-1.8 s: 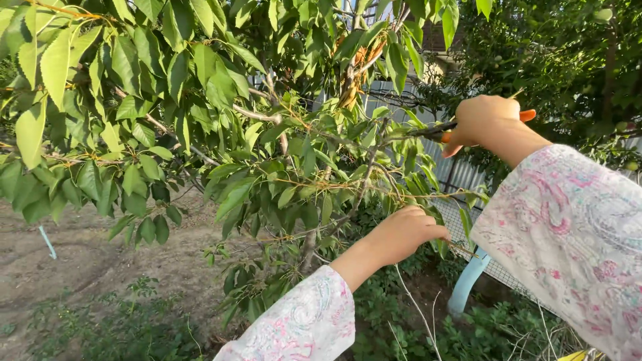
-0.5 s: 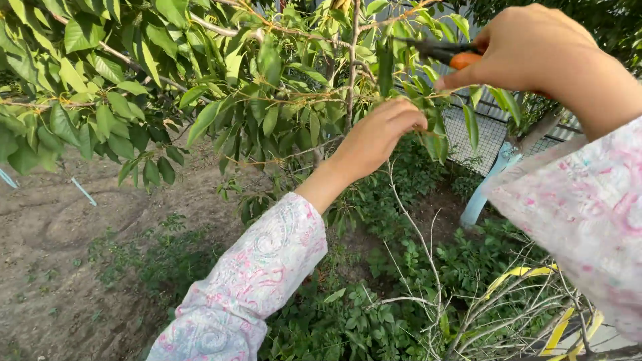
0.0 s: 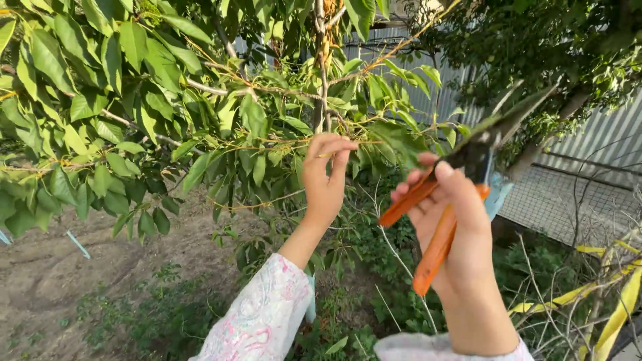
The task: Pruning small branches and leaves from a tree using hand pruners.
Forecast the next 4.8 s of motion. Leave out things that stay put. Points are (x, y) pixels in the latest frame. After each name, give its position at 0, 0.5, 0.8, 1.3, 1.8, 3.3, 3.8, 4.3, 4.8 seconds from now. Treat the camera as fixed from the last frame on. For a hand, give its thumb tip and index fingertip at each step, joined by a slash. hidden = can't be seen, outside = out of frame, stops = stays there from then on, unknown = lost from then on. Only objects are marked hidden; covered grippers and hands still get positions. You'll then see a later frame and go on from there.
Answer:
orange-handled pruning shears: (463, 175) (382, 214) (375, 206) (408, 205) (358, 255) (431, 214) (424, 212) (425, 250) (396, 238)
forked tree branch: (325, 120) (325, 126) (324, 133) (315, 136) (289, 148) (357, 125) (349, 128) (341, 127) (344, 134)
left hand: (345, 148)/(352, 145) (341, 165)/(340, 160) (331, 175)/(327, 170) (317, 174)/(313, 170) (247, 189)/(240, 176) (375, 160)/(375, 160) (365, 159)/(373, 163) (361, 158)/(366, 161) (370, 167)/(371, 170)
right hand: (447, 168)/(424, 160) (358, 216)/(381, 215) (349, 212)/(384, 207) (388, 199)/(394, 223) (340, 255)/(346, 269) (417, 217)/(420, 226) (403, 216)/(420, 224) (403, 256)/(419, 262) (397, 224)/(376, 245)

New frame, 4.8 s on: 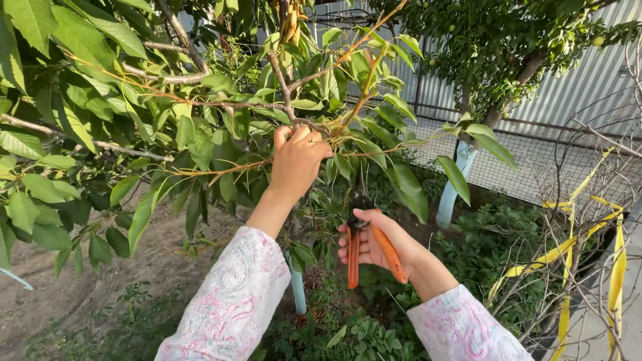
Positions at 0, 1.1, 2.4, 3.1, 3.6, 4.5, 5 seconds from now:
orange-handled pruning shears: (361, 223) (366, 211) (378, 200) (381, 202) (389, 195) (379, 192) (379, 210)
forked tree branch: (293, 118) (290, 124) (291, 114) (302, 118) (302, 110) (291, 99) (291, 101)
left hand: (326, 151)/(327, 155) (325, 156)/(329, 156) (313, 150)/(322, 149) (318, 151)/(332, 146) (322, 140)/(334, 131) (332, 136)/(323, 136) (332, 137)/(324, 138)
right hand: (361, 209)/(342, 233) (357, 203)/(353, 217) (363, 199)/(371, 216) (368, 194)/(367, 210) (365, 205)/(398, 217) (383, 163)/(366, 192) (382, 183)/(360, 218)

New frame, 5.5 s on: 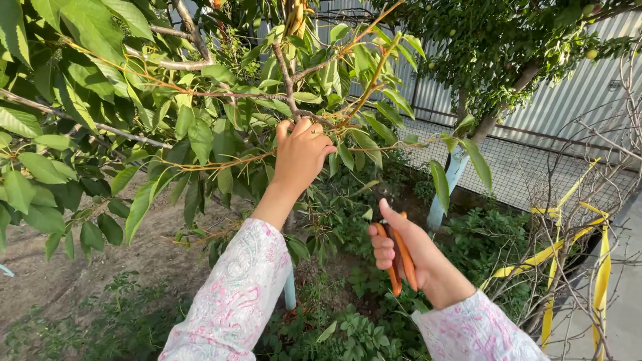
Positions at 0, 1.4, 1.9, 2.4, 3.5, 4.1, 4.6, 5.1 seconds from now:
orange-handled pruning shears: (384, 226) (436, 188) (440, 189) (453, 186) (450, 176) (451, 194) (441, 178) (437, 181)
forked tree branch: (296, 112) (294, 114) (296, 113) (295, 113) (294, 116) (289, 108) (282, 107) (283, 109)
left hand: (335, 148)/(327, 147) (333, 149)/(325, 148) (334, 147)/(326, 148) (333, 150)/(325, 150) (332, 152)/(324, 153) (331, 144)/(324, 144) (321, 144)/(318, 142) (320, 146)/(321, 148)
right hand: (391, 206)/(379, 234) (432, 172)/(419, 196) (432, 175)/(428, 199) (436, 177)/(444, 200) (435, 169)/(447, 191) (453, 179)/(435, 204) (444, 168)/(426, 191) (444, 171)/(420, 192)

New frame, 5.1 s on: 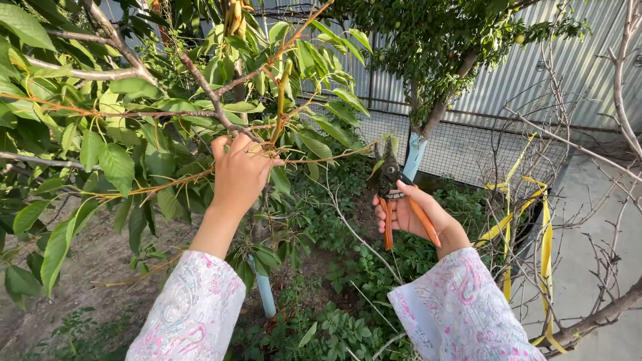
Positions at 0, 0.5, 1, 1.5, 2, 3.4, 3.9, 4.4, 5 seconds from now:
orange-handled pruning shears: (393, 191) (393, 190) (387, 217) (380, 217) (369, 208) (361, 225) (356, 219) (340, 221) (327, 223)
forked tree branch: (229, 125) (233, 131) (232, 133) (237, 134) (241, 135) (236, 137) (233, 136) (235, 134) (219, 137)
left hand: (272, 161)/(274, 164) (277, 167)/(281, 168) (277, 167)/(278, 168) (285, 169)/(280, 172) (284, 171)/(285, 170) (280, 179)/(284, 178) (279, 176)/(278, 174) (260, 173)/(273, 167) (249, 176)/(264, 157)
right hand: (400, 180)/(378, 202) (396, 184)/(379, 199) (392, 210)/(380, 230) (388, 216)/(365, 228) (371, 204)/(355, 217) (357, 231)/(350, 245) (338, 226)/(361, 241) (321, 226)/(340, 241) (305, 225)/(327, 246)

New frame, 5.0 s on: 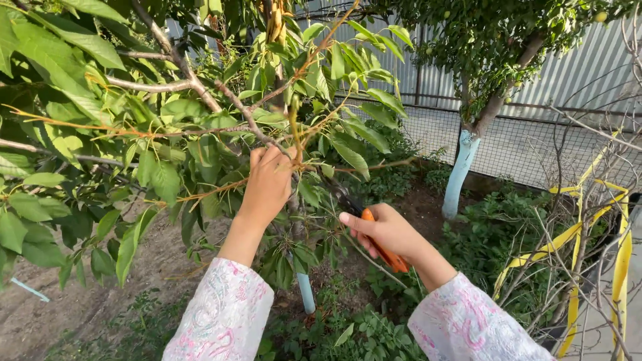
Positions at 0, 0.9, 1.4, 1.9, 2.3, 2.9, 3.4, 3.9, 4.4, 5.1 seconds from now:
orange-handled pruning shears: (361, 216) (373, 131) (372, 145) (360, 139) (358, 132) (400, 126) (369, 120) (388, 99) (404, 93) (387, 94)
forked tree branch: (259, 135) (271, 140) (259, 139) (257, 139) (262, 142) (259, 140) (259, 145) (262, 144) (262, 139) (263, 150)
left hand: (286, 172)/(300, 153) (298, 178)/(306, 172) (291, 176)/(296, 171) (291, 179)/(292, 181) (293, 178)/(296, 176) (294, 177)/(299, 171) (297, 183)/(300, 176) (295, 182)/(298, 178) (294, 179)/(298, 175) (293, 185)/(297, 182)
right hand: (340, 217)/(361, 238) (363, 164)/(385, 131) (366, 173)/(388, 146) (353, 167)/(372, 142) (350, 162)/(369, 126) (394, 165)/(414, 126) (362, 140)/(383, 122) (389, 129)/(404, 89) (410, 108)/(420, 82) (387, 105)/(400, 98)

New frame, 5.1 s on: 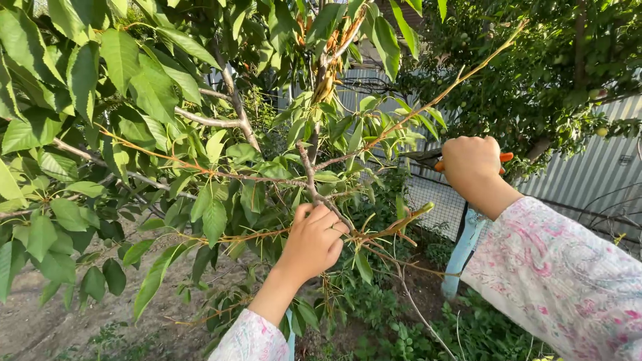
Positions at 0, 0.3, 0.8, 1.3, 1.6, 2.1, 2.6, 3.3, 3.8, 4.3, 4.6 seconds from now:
orange-handled pruning shears: (444, 159) (453, 134) (435, 138) (468, 121) (448, 121) (433, 138) (435, 127) (420, 168) (421, 141) (466, 129) (425, 187)
forked tree branch: (315, 196) (313, 195) (317, 195) (319, 194) (323, 192) (326, 200) (325, 204) (322, 201) (317, 197) (313, 198) (302, 197)
left hand: (338, 236)/(343, 234) (335, 236)/(341, 232) (340, 238)/(344, 235) (342, 237)/(349, 231) (345, 238)/(351, 232) (349, 243)/(355, 238) (346, 246)/(352, 241) (349, 249)/(357, 240) (351, 249)/(353, 240) (348, 246)/(345, 241) (342, 241)/(343, 236)
right hand: (443, 170)/(458, 166) (462, 128)/(461, 112) (445, 131)/(439, 115) (473, 128)/(483, 107) (435, 148)/(462, 123) (425, 162)/(448, 138) (422, 152)/(449, 121) (415, 196)/(433, 169) (407, 155)/(440, 146) (449, 145)/(472, 154) (423, 215)/(439, 184)

